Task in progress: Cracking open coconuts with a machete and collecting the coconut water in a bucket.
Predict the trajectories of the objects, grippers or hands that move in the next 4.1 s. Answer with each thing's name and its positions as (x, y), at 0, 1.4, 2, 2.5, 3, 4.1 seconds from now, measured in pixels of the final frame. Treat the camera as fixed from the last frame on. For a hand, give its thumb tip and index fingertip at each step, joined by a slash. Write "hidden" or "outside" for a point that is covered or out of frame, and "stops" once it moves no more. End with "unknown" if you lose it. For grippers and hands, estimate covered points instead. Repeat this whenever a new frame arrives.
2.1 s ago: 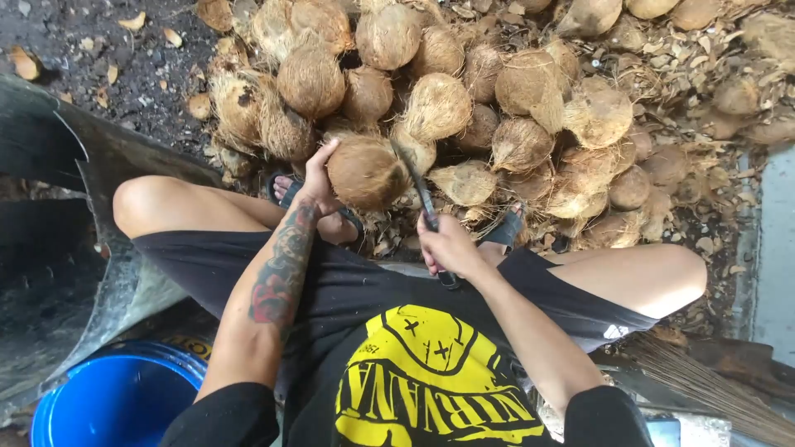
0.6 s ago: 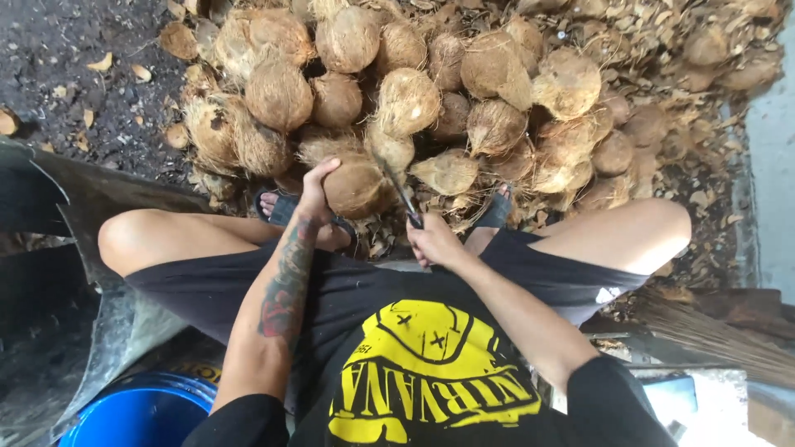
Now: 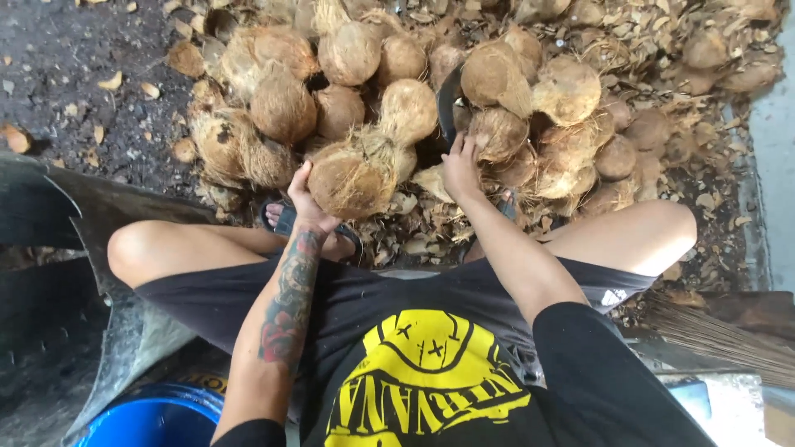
brown coconut: (349, 180) (350, 190) (331, 162) (329, 162) (340, 176) (333, 168)
curved machete: (447, 112) (445, 126) (444, 128) (485, 85) (392, 220) (400, 204)
tuft of coconut husk fiber: (376, 147) hidden (445, 80) (438, 126) stops
left hand: (310, 162)/(340, 152) (322, 170)/(359, 161) (282, 140)/(338, 137) (285, 143)/(327, 138) (309, 151)/(331, 149) (291, 152)/(328, 145)

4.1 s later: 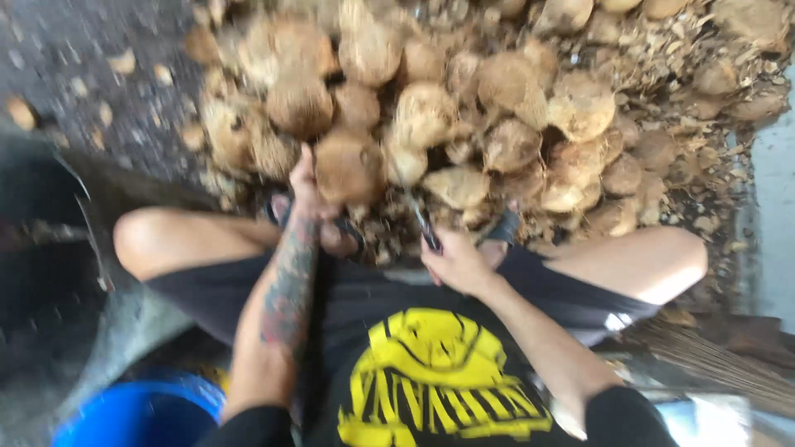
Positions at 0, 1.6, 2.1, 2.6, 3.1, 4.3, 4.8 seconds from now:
brown coconut: (348, 168) (351, 179) (346, 181) (345, 175) (342, 182) (351, 184) (350, 184)
curved machete: (416, 209) (415, 206) (409, 200) (419, 207) (426, 224) (452, 203) (448, 212)
left hand: (308, 149)/(344, 145) (319, 160)/(342, 159) (307, 153)/(347, 151) (301, 151)/(342, 141) (307, 143)/(339, 137) (320, 157)/(352, 159) (319, 155)/(348, 155)
right hand: (423, 259)/(427, 266) (425, 251)/(431, 261) (429, 250)/(431, 257) (431, 256)/(432, 259) (433, 253)/(435, 265) (434, 256)/(429, 257) (436, 251)/(441, 253)

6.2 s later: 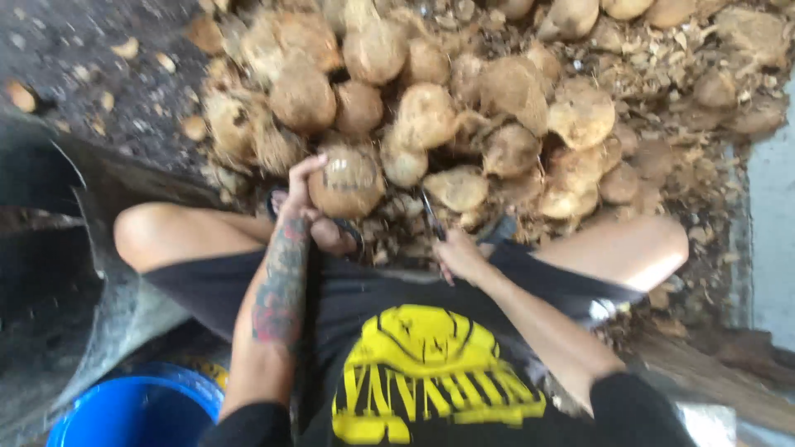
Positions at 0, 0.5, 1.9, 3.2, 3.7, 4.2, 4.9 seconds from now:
brown coconut: (345, 181) (342, 168) (348, 180) (350, 167) (344, 161) (355, 172) (349, 175)
curved machete: (432, 217) (420, 216) (510, 316) (423, 224) (430, 225) (414, 227) (444, 175)
right hand: (426, 242)/(429, 249) (418, 252)/(419, 258) (424, 261)/(424, 256) (415, 253)/(419, 269) (419, 251)/(418, 258) (413, 255)/(411, 257) (427, 244)/(433, 258)

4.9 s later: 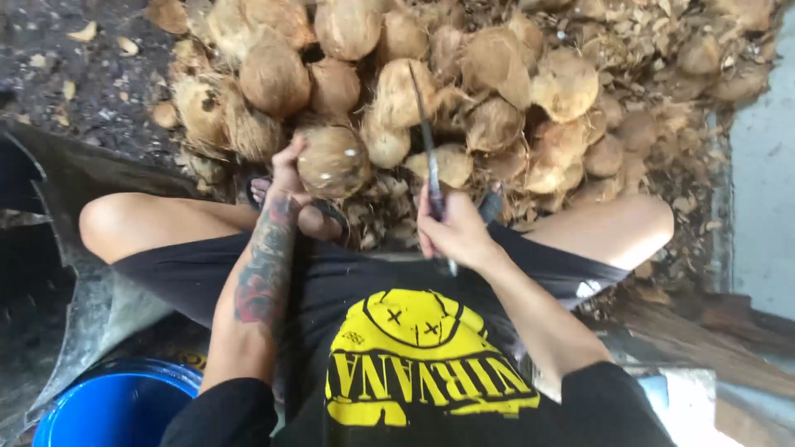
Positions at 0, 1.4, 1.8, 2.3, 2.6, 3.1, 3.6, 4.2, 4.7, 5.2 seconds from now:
curved machete: (429, 155) (410, 203) (394, 211) (481, 253) (415, 201) (408, 198) (414, 209) (404, 173) (412, 182) (403, 193)
left hand: (303, 136)/(335, 139) (301, 132)/(330, 130) (305, 136)/(333, 140) (307, 135)/(339, 140) (302, 133)/(336, 138) (304, 144)/(336, 142) (294, 128)/(329, 124) (290, 138)/(323, 131) stops
right hand: (416, 227)/(422, 242) (404, 239)/(404, 247) (408, 230)/(410, 235) (419, 246)/(420, 247) (409, 224)/(415, 233) (409, 238)/(415, 250) (410, 238)/(414, 248) (410, 231)/(413, 239) (412, 234)/(413, 240) (407, 228)/(410, 239)

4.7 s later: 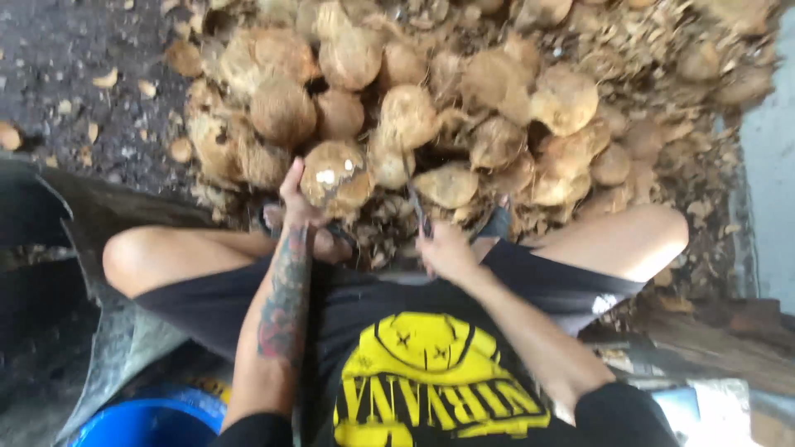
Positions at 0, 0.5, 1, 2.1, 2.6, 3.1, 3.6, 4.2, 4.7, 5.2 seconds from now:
curved machete: (415, 196) (407, 207) (390, 219) (515, 279) (526, 287) (486, 190) (453, 199) (467, 147) (444, 170) (376, 212)
right hand: (417, 247)/(418, 253) (412, 241)/(416, 253) (404, 251)/(411, 264) (408, 252)/(422, 262) (420, 257)/(424, 264) (448, 219)/(431, 218) (418, 256)/(414, 250) (424, 236)/(425, 242) (417, 239)/(418, 245) (400, 263)/(401, 257)

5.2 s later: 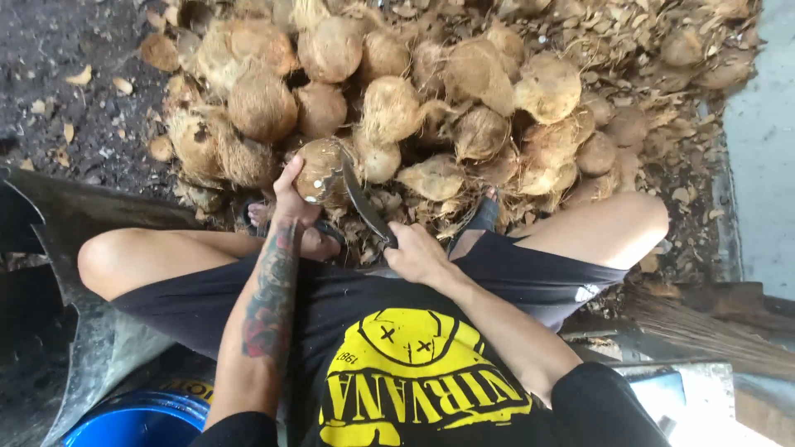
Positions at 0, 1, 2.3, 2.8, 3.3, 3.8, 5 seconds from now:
brown coconut: (325, 173) (320, 161) (319, 146) (315, 139) (324, 159) (337, 161) (330, 158)
curved machete: (363, 202) (400, 221) (388, 176) (406, 177) (412, 138) (377, 189) (389, 178)
left hand: (301, 149)/(320, 139) (297, 137)/(317, 132) (279, 126)/(315, 121) (272, 122)/(310, 115) (284, 131)/(326, 133) (311, 139)/(336, 141) (299, 135)/(330, 133)
right hand: (387, 253)/(389, 247) (393, 230)/(391, 232) (401, 227)/(400, 219) (403, 212)/(407, 238) (398, 227)/(404, 239) (389, 247)/(394, 253) (393, 238)/(397, 244)

